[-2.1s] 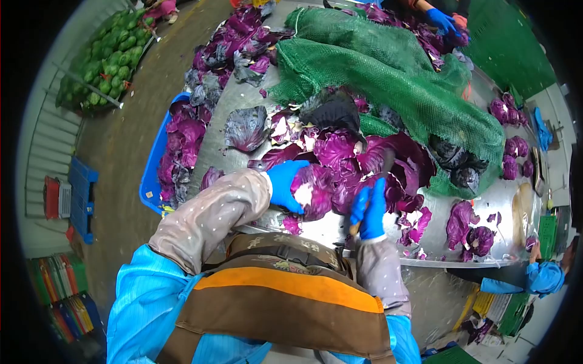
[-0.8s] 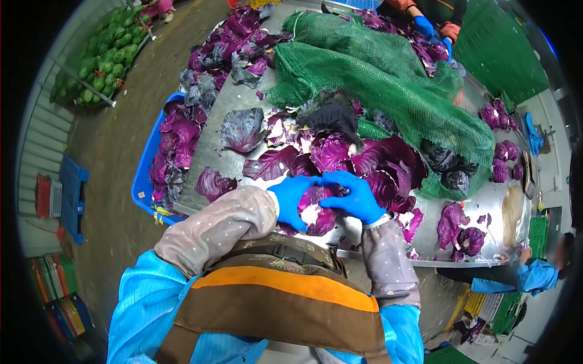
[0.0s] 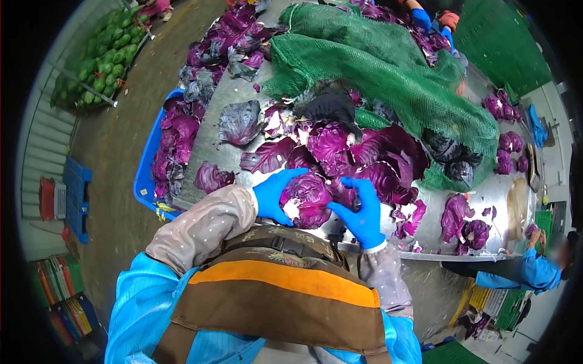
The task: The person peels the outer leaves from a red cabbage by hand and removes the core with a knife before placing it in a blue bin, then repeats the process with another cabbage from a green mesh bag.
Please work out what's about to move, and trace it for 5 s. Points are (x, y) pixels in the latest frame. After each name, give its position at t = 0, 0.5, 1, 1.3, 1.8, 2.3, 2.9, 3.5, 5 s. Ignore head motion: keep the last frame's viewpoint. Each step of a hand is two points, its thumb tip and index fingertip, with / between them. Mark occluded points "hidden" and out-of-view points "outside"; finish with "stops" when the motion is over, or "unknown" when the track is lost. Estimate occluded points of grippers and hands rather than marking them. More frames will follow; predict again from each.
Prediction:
red cabbage head: (306, 200) (294, 200) (286, 200) (303, 203) (296, 185) (314, 185) (294, 196) (301, 196) (311, 195)
curved knife with wooden handle: (346, 189) (316, 185) (317, 171) (315, 173) (322, 220) (328, 197) (342, 221) (362, 223) (310, 173)
left hand: (291, 227)/(306, 170) (284, 216)/(284, 190) (275, 212)/(275, 155) (302, 228)/(305, 173) (289, 214)/(277, 162) (316, 200)/(296, 152) (291, 220)/(278, 163) (304, 218)/(285, 162) (315, 226)/(303, 166)
right hand: (330, 206)/(347, 182) (297, 212)/(310, 179) (302, 198)/(308, 175) (312, 173)/(317, 169) (315, 224)/(313, 214) (334, 217)/(338, 207) (342, 223)/(344, 217) (366, 213)/(362, 210) (322, 194)/(318, 176)

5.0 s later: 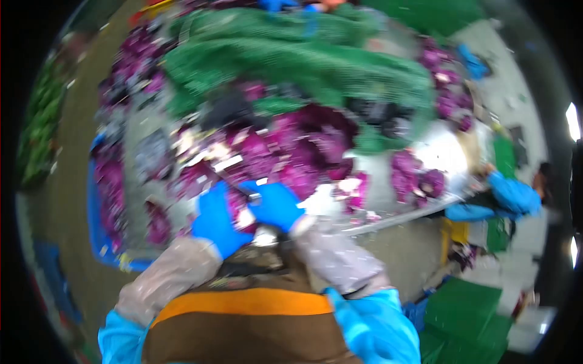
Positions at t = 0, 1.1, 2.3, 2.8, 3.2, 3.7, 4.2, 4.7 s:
red cabbage head: (239, 209) (214, 207) (226, 198) (228, 208) (232, 212) (227, 227) (224, 230) (193, 223)
curved knife with wooden handle: (233, 185) (278, 186) (250, 162) (251, 180) (264, 177) (260, 174) (227, 178) (260, 176)
left hand: (254, 238)/(221, 182) (225, 234)/(200, 182) (231, 231)/(227, 182) (233, 228)/(225, 182) (234, 232)/(231, 185) (235, 250)/(232, 204) (222, 253)/(225, 215) (197, 255)/(187, 187)
right hand: (252, 202)/(242, 184) (269, 191)/(274, 179) (249, 196)/(246, 183) (252, 192)/(258, 191) (259, 184)/(266, 186) (261, 186)/(267, 185) (220, 210)/(217, 186) (240, 187)/(249, 176)

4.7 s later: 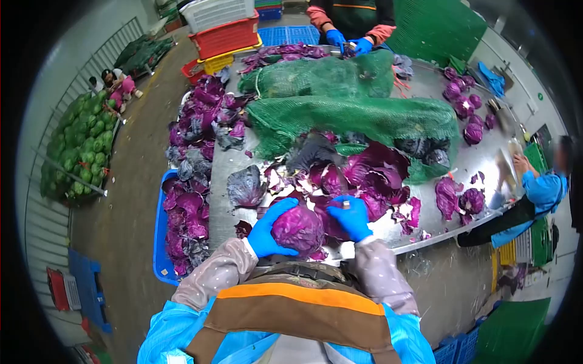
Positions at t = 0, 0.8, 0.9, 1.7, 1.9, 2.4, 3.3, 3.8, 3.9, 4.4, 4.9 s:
red cabbage head: (298, 229) (281, 234) (283, 234) (292, 239) (294, 237) (300, 243) (288, 233) (286, 217) (274, 204) (281, 199) (311, 215)
curved knife with wooden handle: (342, 200) (292, 218) (305, 214) (306, 226) (304, 228) (351, 225) (371, 219) (325, 198) (328, 200) (347, 182) (340, 199)
left hand: (297, 255)/(294, 203) (275, 261)/(282, 202) (276, 262)/(282, 206) (294, 267)/(300, 212) (297, 266)/(302, 212) (296, 271)/(309, 216) (278, 251)/(286, 202) (269, 227)/(277, 204) (256, 210)/(273, 195) (258, 189)/(293, 190) (281, 243)/(259, 183)
right hand: (327, 209)/(333, 201) (297, 254)/(303, 224) (298, 251)/(306, 223) (306, 259)/(312, 234) (308, 257)/(317, 234) (319, 266)/(323, 248) (363, 229)/(371, 215) (314, 223)/(318, 200) (316, 229)/(319, 213) (319, 219)/(329, 176) (340, 208)/(319, 207)

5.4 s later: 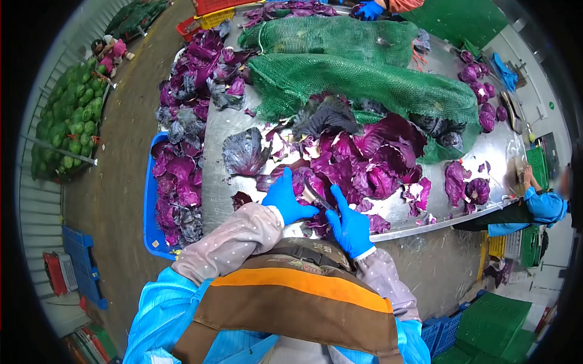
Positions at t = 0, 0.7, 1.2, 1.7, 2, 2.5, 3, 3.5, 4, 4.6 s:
red cabbage head: (316, 195) (306, 197) (299, 211) (324, 228) (323, 230) (327, 230) (333, 216) (342, 232) (334, 232) (303, 193)
curved knife with wooden handle: (319, 197) (322, 165) (355, 170) (354, 175) (354, 179) (356, 183) (373, 192) (391, 205) (396, 203) (330, 204)
cupped purple cabbage leaf: hidden hidden (323, 169) (327, 130) stops
right hand: (326, 213)/(339, 185) (325, 177)/(333, 169) (339, 167)/(346, 169) (351, 212)/(328, 190) (347, 218)/(326, 195) (342, 215)/(334, 194) (354, 207)/(346, 200) (363, 240)/(359, 200) (363, 233)/(352, 199) (334, 208)/(333, 194)

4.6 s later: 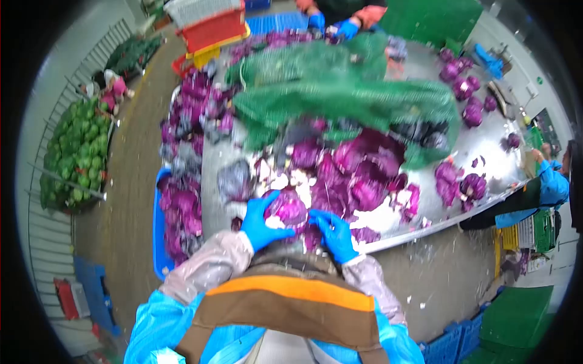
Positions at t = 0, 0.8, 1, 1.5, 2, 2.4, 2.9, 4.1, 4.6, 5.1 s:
red cabbage head: (285, 211) (286, 217) (285, 217) (286, 215) (286, 219) (280, 225) (284, 227) (287, 222) (299, 219) (289, 222)
curved knife with wooden handle: (312, 219) (290, 223) (286, 218) (293, 204) (301, 191) (357, 188) (323, 197) (321, 224) (317, 218) (326, 221)
left hand: (290, 234)/(274, 196) (294, 234)/(269, 195) (293, 234)/(269, 197) (294, 231)/(269, 196) (293, 237)/(272, 196) (281, 247)/(274, 206) (262, 200)/(284, 200) (288, 233)/(276, 199) (304, 231)/(283, 195) (290, 240)/(279, 197)
right hand: (316, 222)/(315, 210) (298, 233)/(308, 204) (291, 226)/(304, 201) (292, 217)/(304, 205) (298, 201)/(309, 198) (350, 180)/(334, 176) (299, 232)/(301, 200) (323, 227)/(313, 215) (326, 232)/(328, 231) (325, 223)/(326, 218)

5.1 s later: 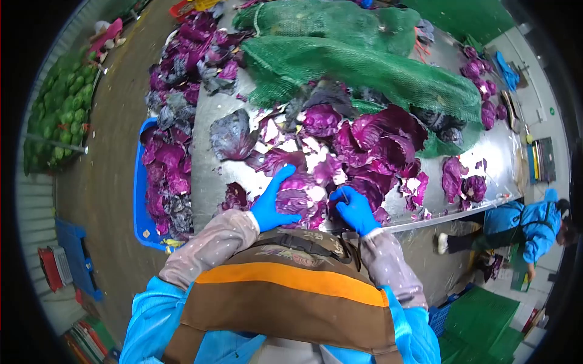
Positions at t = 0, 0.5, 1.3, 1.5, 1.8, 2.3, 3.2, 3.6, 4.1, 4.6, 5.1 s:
red cabbage head: (300, 199) (290, 186) (301, 190) (305, 196) (302, 206) (300, 194) (308, 201) (306, 197) (301, 186) stops
curved knife with wooden handle: (335, 199) (329, 192) (317, 175) (319, 152) (332, 143) (330, 224) (329, 194) (325, 188) (351, 199) (328, 214) (329, 175)
left hand: (298, 219)/(290, 168) (295, 201)/(280, 153) (308, 212)/(286, 156) (310, 214)/(288, 158) (300, 228)/(296, 174) (311, 220)/(289, 173) (309, 225)/(297, 176) (308, 223)/(297, 174) (309, 206)/(280, 167) stops
right hand: (335, 202)/(335, 195) (325, 203)/(335, 176) (313, 183)/(323, 170) (323, 171)/(329, 165) (320, 155)/(333, 153) (333, 228)/(336, 225) (319, 216)/(320, 188) (314, 216)/(323, 193) (343, 204)/(350, 190) (330, 207)/(332, 211) (314, 186)/(317, 176)

